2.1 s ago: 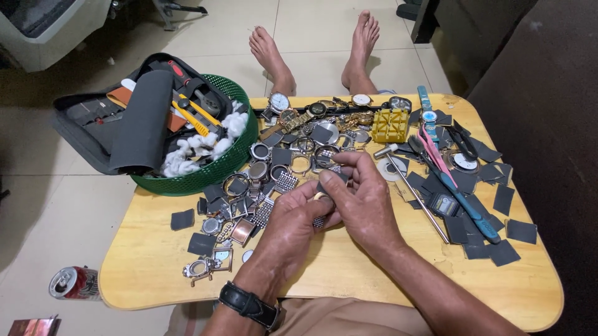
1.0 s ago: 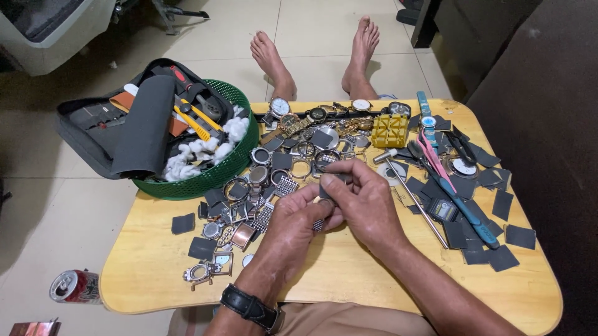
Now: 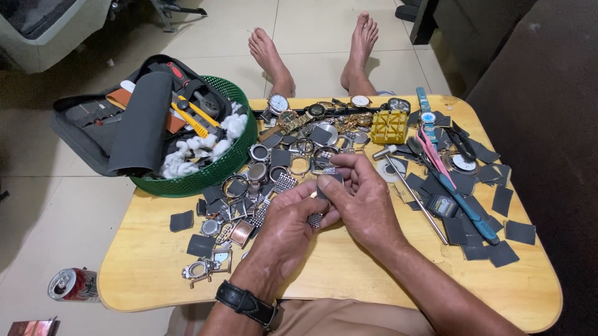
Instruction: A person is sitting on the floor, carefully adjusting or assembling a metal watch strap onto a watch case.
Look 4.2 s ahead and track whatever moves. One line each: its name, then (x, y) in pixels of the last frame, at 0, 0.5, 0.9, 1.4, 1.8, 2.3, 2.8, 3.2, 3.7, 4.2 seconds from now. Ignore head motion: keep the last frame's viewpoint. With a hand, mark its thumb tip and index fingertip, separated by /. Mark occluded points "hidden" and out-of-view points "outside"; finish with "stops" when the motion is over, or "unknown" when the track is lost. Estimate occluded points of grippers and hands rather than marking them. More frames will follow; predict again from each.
small dark gray sandpaper piece: (326, 187) (326, 185) (324, 184) (334, 176) (324, 186) (324, 189) (331, 175) (325, 183) (329, 179) (328, 175)
right hand: (322, 184)/(331, 160) (323, 182)/(332, 161) (325, 180)/(330, 160) (334, 171)/(334, 160) (323, 184)/(326, 172) (322, 184)/(328, 158) (327, 172)/(333, 160) (321, 182)/(329, 155) (324, 176)/(330, 156) (327, 169)/(333, 160)

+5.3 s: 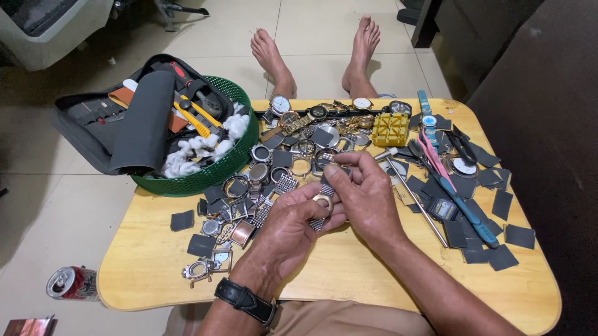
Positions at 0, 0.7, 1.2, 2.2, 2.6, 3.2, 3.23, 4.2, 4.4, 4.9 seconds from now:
small dark gray sandpaper piece: (333, 175) (324, 186) (332, 173) (330, 175) (324, 185) (324, 191) (326, 187) (329, 180) (328, 180) (325, 184)
left hand: (324, 214)/(337, 189) (325, 212)/(339, 183) (326, 207)/(337, 188) (334, 206)/(345, 189) (331, 205)/(340, 188) (328, 211)/(343, 188) (329, 211)/(343, 190) (330, 210)/(344, 188) (331, 210)/(339, 192) (332, 206)/(342, 187)
right hand: (331, 167)/(337, 158) (320, 187)/(318, 173) (328, 168)/(332, 162) (331, 168)/(339, 157) (322, 177)/(332, 159) (321, 188)/(328, 161) (323, 185)/(329, 162) (325, 179)/(330, 161) (331, 170)/(340, 160) (324, 177)/(335, 160)

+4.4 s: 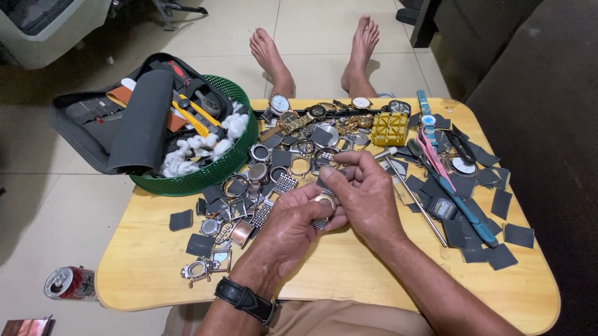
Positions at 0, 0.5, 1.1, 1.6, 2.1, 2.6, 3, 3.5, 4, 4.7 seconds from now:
small dark gray sandpaper piece: (328, 178) (325, 183) (324, 183) (327, 182) (326, 184) (337, 174) (336, 172) (324, 185) (330, 177) (325, 191)
right hand: (331, 169)/(340, 159) (324, 176)/(335, 158) (324, 173)/(334, 160) (323, 180)/(324, 168) (324, 182)/(328, 160) (336, 171)/(340, 159) (336, 168)/(339, 160) (323, 178)/(329, 159) (333, 170)/(334, 162) (329, 180)/(332, 162)

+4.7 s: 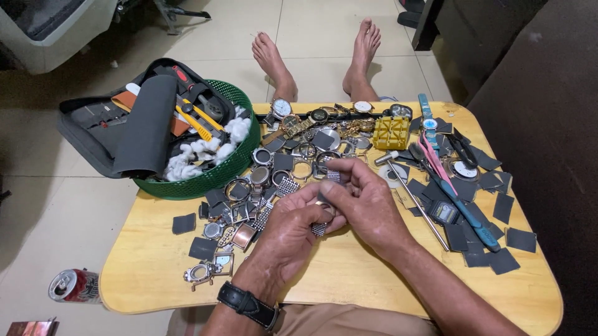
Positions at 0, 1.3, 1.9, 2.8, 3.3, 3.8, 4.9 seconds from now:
small dark gray sandpaper piece: (326, 193) (331, 185) (333, 178) (329, 181) (329, 187) (327, 192) (330, 187)
left hand: (330, 217)/(338, 188) (331, 214)/(341, 183) (334, 218)/(341, 189) (332, 221)/(340, 190) (332, 207)/(343, 190) (334, 210)/(344, 192) (338, 205)/(344, 187)
right hand: (330, 182)/(332, 165) (329, 184)/(332, 163) (334, 170)/(336, 163) (327, 173)/(334, 166) (327, 183)/(327, 173) (323, 188)/(330, 167) (329, 177)/(340, 164)

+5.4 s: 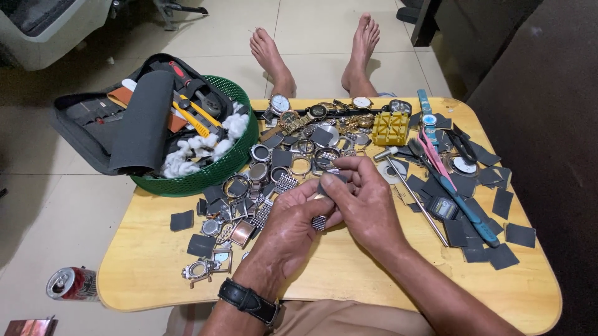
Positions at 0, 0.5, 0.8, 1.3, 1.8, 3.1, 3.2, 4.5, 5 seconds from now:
small dark gray sandpaper piece: (327, 185) (329, 180) (329, 182) (327, 184) (326, 185) (331, 181) (328, 187) (332, 179) (336, 174)

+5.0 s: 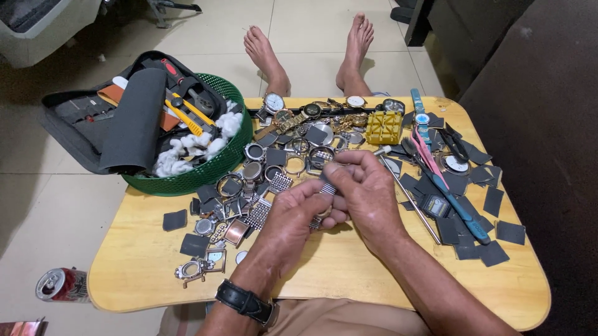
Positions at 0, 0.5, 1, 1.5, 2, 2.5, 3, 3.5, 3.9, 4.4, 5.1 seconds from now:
small dark gray sandpaper piece: (331, 173) (322, 188) (327, 183) (328, 182) (333, 175) (328, 181) (324, 187) (325, 187) (330, 176) (325, 182) (324, 184)
left hand: (332, 198)/(342, 190) (333, 202)/(343, 187) (335, 209)/(345, 190) (335, 212)/(348, 184) (333, 209)/(344, 189) (334, 205)/(345, 188) (332, 205)/(345, 184) (333, 202)/(340, 185) (337, 205)/(344, 189) (334, 205)/(344, 193) (331, 201)/(344, 184)
right hand: (331, 172)/(334, 160) (321, 177)/(335, 153) (327, 178)/(337, 154) (327, 178)/(334, 159) (332, 172)/(334, 161) (328, 178)/(332, 160) (324, 184)/(330, 163) (325, 177)/(332, 165) (335, 169)/(340, 161) (326, 177)/(333, 162) (326, 177)/(330, 160)

